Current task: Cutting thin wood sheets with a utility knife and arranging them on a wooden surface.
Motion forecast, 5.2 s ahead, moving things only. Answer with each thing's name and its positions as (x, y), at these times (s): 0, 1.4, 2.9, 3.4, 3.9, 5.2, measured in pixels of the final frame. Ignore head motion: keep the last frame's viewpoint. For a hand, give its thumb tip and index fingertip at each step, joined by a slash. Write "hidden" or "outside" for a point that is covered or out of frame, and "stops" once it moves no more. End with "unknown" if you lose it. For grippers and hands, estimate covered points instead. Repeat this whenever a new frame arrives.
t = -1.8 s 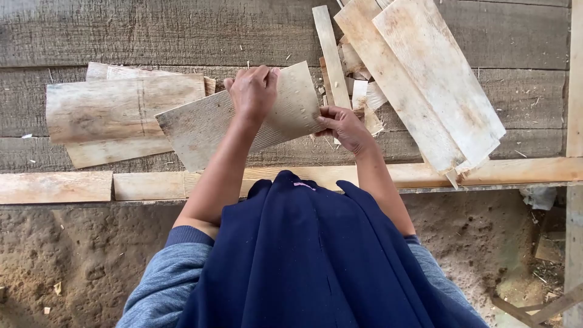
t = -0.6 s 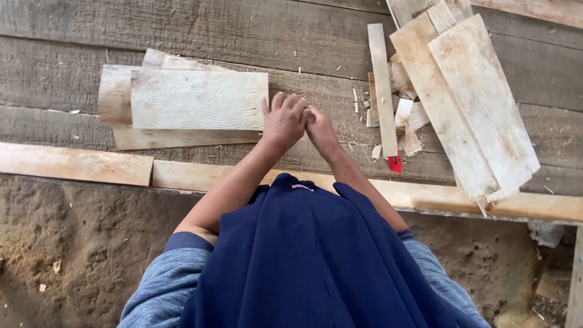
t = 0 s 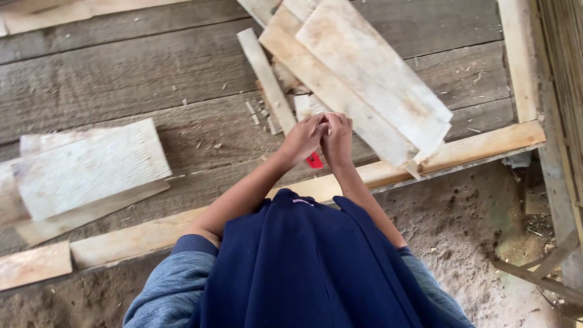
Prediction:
short pale wood veneer sheet: (93, 169) (93, 169) (93, 169) (93, 169) (93, 169) outside
long veneer sheet with brown-stained corner: (373, 73) (215, 75) (184, 117) (158, 150) (129, 151) outside
stack of brownish veneer sheets: (77, 214) (77, 214) (77, 214) (77, 214) (77, 214) outside
left hand: (328, 126)/(327, 115) (260, 112)/(255, 106) (234, 131)/(235, 131) (192, 160)/(186, 168) (165, 170)/(164, 175) (84, 123)/(96, 118)
right hand: (322, 126)/(323, 125) (321, 97)/(336, 70) (302, 116)/(301, 100) (264, 122)/(258, 104) (181, 124)/(186, 91) (74, 96)/(71, 61)

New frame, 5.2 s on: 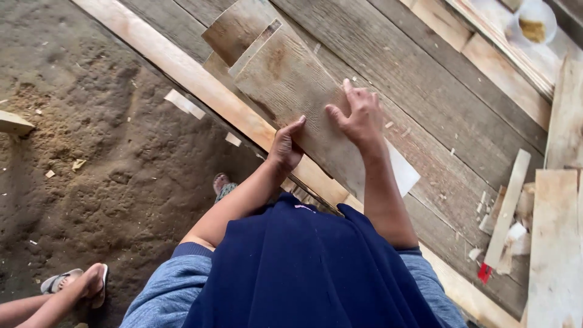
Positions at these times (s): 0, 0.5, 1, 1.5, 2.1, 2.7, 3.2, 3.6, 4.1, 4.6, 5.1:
short pale wood veneer sheet: (255, 49) (237, 60) (248, 57) hidden hidden hidden hidden hidden hidden hidden hidden
long veneer sheet with brown-stained corner: (323, 123) (324, 113) (332, 120) (336, 101) (217, 72) stops
stack of brownish veneer sheets: (235, 41) (233, 44) (240, 43) (259, 88) (135, 188) stops
red utility knife: (484, 272) (484, 272) (484, 272) (484, 272) (484, 272) (484, 272) (484, 272) (484, 272) (465, 260) (384, 230) (326, 189)
left hand: (300, 119)/(302, 118) (283, 110)/(287, 111) (290, 113)/(293, 112) (306, 127)/(302, 125) (327, 180)/(334, 176) (362, 232)/(362, 224) (431, 300)/(429, 291) (448, 299)/(453, 292) (418, 289)/(429, 269) (360, 253)/(369, 232) (305, 222)/(310, 203)
right hand: (328, 107)/(345, 83) (295, 138)/(306, 113) (301, 138)/(309, 114) (305, 138)/(314, 120) (326, 188)/(335, 171) (352, 244)/(367, 222) (415, 296)/(436, 285) (447, 296)/(462, 280) (453, 283)/(466, 283) (382, 244)/(382, 232) (297, 202)/(307, 208)

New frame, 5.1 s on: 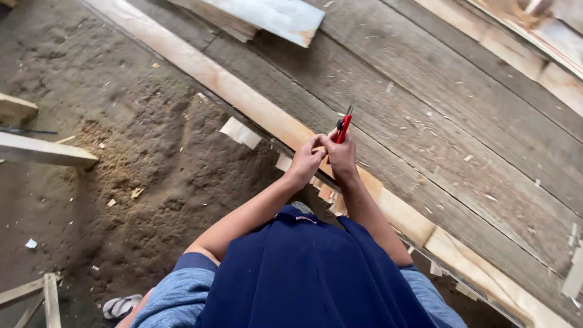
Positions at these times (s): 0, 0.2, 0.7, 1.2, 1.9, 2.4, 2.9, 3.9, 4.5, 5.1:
long veneer sheet with brown-stained corner: (269, 14) (269, 14) (269, 14) outside outside outside outside outside outside outside
red utility knife: (344, 126) (342, 92) (332, 68) (326, 67) (300, 90) (289, 64) (297, 68) (286, 46) (254, 2) outside
left hand: (326, 153)/(330, 138) (319, 124)/(320, 111) (296, 83)/(302, 79) (282, 74)/(288, 73) (264, 86)/(269, 62) (271, 80)/(269, 50) (273, 64)/(270, 43) (274, 25)/outside (271, 26)/(269, 2) (270, 23)/outside
right hand: (318, 136)/(328, 141) (318, 106)/(326, 113) (334, 72)/(338, 87) (335, 80)/(341, 91) (315, 92)/(323, 105) (311, 96)/(325, 100) (320, 109)/(327, 108) (312, 99)/(322, 96) (285, 59)/(295, 53) (282, 57)/(294, 50)

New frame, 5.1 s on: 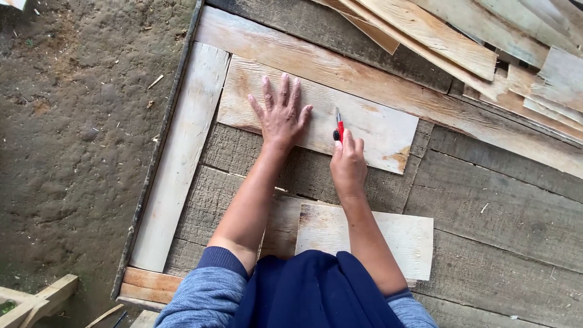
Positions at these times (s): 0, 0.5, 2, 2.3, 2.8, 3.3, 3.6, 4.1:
short pale wood veneer sheet: (364, 241) (364, 241) (364, 241) (364, 241) (364, 233) (348, 219) (347, 204) (316, 191)
long veneer sheet with brown-stained corner: (318, 115) (319, 114) (351, 142) stops
red utility knife: (340, 128) (341, 131) (356, 142) (362, 171) (343, 190) (405, 192) (431, 190) (393, 175)
left hand: (309, 106)/(297, 81) (310, 107)/(297, 82) (304, 105)/(291, 79) (305, 120)/(300, 96) (320, 194)/(322, 187) (303, 194)/(292, 173) (273, 160)/(270, 149) (314, 207)/(302, 179)
right hand: (339, 141)/(346, 128) (339, 143)/(348, 130) (346, 154)/(360, 141) (353, 184)/(361, 184) (340, 206)/(350, 197) (399, 209)/(409, 204) (407, 204)/(415, 204) (377, 191)/(385, 190)

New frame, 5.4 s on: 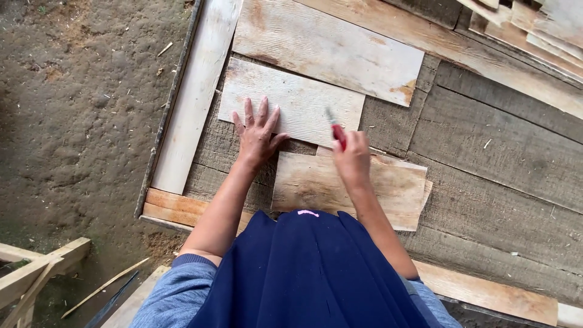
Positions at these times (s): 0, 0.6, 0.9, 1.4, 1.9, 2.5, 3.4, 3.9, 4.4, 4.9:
red utility knife: (338, 134) (348, 132) (353, 130) (346, 138) (357, 132) (357, 133) (369, 124) (374, 122) (355, 135) (347, 142)
left hand: (289, 135)/(278, 109) (292, 136)/(278, 108) (292, 137)/(278, 108) (290, 135)/(277, 107) (290, 135)/(277, 106) (289, 135)/(276, 105) (295, 99)/(281, 75) (293, 96)/(278, 70) (295, 94)/(277, 67) (293, 93)/(276, 66)
right hand: (335, 144)/(343, 140) (339, 147)/(349, 144) (339, 147)/(349, 147) (338, 148)/(349, 148) (340, 147)/(349, 147) (340, 146)/(349, 147) (358, 132)/(367, 129) (367, 134)/(374, 128) (349, 145)/(352, 143) (338, 150)/(347, 145)

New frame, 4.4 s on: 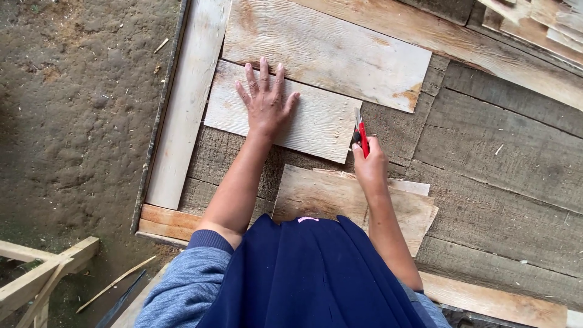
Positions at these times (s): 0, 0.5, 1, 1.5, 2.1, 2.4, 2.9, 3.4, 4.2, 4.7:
short pale wood veneer sheet: (283, 111) (283, 111) (283, 111) (283, 111) (283, 111) (283, 111) (283, 111) (283, 111) (313, 87) (310, 88)
long veneer sheet with brown-stained corner: (326, 51) (326, 51) (326, 51) (326, 51) (326, 51) (338, 49) (336, 79) (312, 181) (298, 201) (298, 201)
red utility knife: (362, 136) (354, 144) (351, 140) (351, 139) (409, 108) (433, 106) (443, 137) (430, 132) (396, 105) (399, 98)
left hand: (298, 92)/(280, 64) (297, 92)/(278, 62) (295, 90)/(278, 61) (294, 89)/(277, 61) (283, 81)/(265, 59) (280, 77)/(260, 56) (245, 57)/(213, 35) (333, 144)/(328, 133) (257, 102)/(259, 91) (198, 87)/(180, 73)
right hand: (355, 147)/(359, 144) (343, 152)/(353, 146) (340, 151)/(349, 145) (340, 151)/(348, 145) (399, 116)/(410, 109) (413, 110)/(420, 103) (423, 135)/(432, 127) (414, 152)/(418, 142) (382, 106)/(387, 106) (385, 107)/(396, 99)

